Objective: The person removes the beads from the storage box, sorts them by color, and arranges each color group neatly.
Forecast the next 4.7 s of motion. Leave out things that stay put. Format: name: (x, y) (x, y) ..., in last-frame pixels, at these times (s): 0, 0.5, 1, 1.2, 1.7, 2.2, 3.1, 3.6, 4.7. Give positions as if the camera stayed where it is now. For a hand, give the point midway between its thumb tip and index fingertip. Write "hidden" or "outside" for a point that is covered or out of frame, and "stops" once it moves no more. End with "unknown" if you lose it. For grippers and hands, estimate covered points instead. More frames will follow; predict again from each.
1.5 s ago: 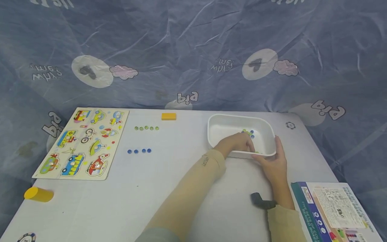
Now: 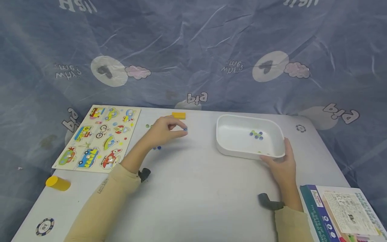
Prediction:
blue glass bead: (186, 130) (166, 144) (165, 147) (165, 147) hidden hidden (165, 148) stops
left hand: (191, 132) (171, 145) (171, 148) (171, 149) (173, 146) (216, 137) (267, 149) (267, 153) (266, 153)

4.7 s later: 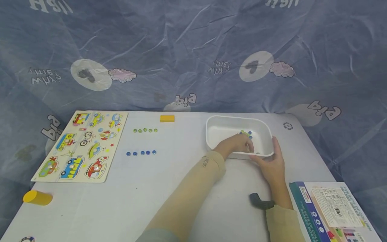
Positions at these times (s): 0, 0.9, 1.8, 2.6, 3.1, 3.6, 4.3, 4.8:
green glass bead: hidden (237, 125) (161, 127) (161, 130) stops
left hand: (255, 153) (242, 125) (166, 128) (166, 130) (179, 121) (232, 137) (252, 151) (254, 154)

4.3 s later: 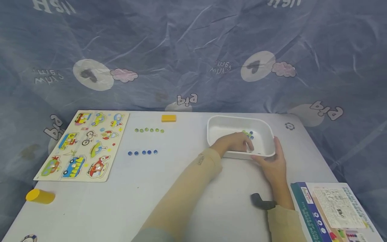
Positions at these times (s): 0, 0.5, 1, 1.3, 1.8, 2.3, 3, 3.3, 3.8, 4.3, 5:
green glass bead: hidden hidden hidden (258, 139) (222, 132) (145, 131) (135, 136) stops
left hand: (253, 152) (256, 154) (260, 151) (264, 141) (228, 132) (153, 131) (140, 137) (139, 138) (140, 138) (139, 139) (154, 128)

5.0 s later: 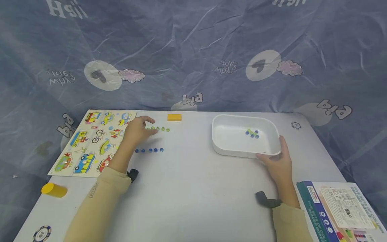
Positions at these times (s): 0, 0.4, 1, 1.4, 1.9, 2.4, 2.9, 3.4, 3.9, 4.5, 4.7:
blue glass bead: (247, 132) (247, 132) (247, 132) (247, 132) (247, 132) (247, 133) (249, 132) (248, 124) (189, 121) (168, 141) (168, 143)
left hand: (160, 127) (211, 128) (261, 131) (255, 131) (252, 133) (254, 135) (254, 134) (253, 125) (195, 121) (173, 142) (174, 145)

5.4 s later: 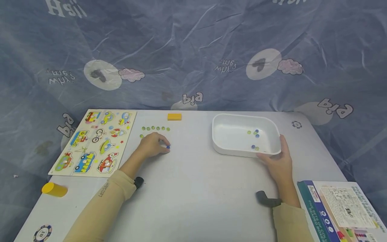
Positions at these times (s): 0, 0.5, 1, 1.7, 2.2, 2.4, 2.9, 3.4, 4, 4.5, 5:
blue glass bead: (253, 147) (253, 147) (253, 147) (253, 147) (254, 147) (255, 147) (256, 146) (261, 133) (212, 132) (190, 135) (175, 142)
left hand: (174, 149) (177, 146) (220, 138) (263, 142) (263, 149) (263, 149) (262, 149) (267, 135) (218, 133) (195, 136) (181, 144)

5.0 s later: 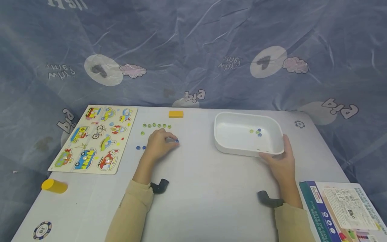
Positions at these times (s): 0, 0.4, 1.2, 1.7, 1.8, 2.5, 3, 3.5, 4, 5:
green glass bead: hidden hidden hidden hidden hidden hidden (265, 141) (249, 132) (169, 129) (148, 132)
left hand: (182, 142) (182, 145) (215, 136) (259, 142) (262, 143) (263, 151) (272, 142) (255, 134) (174, 130) (153, 133)

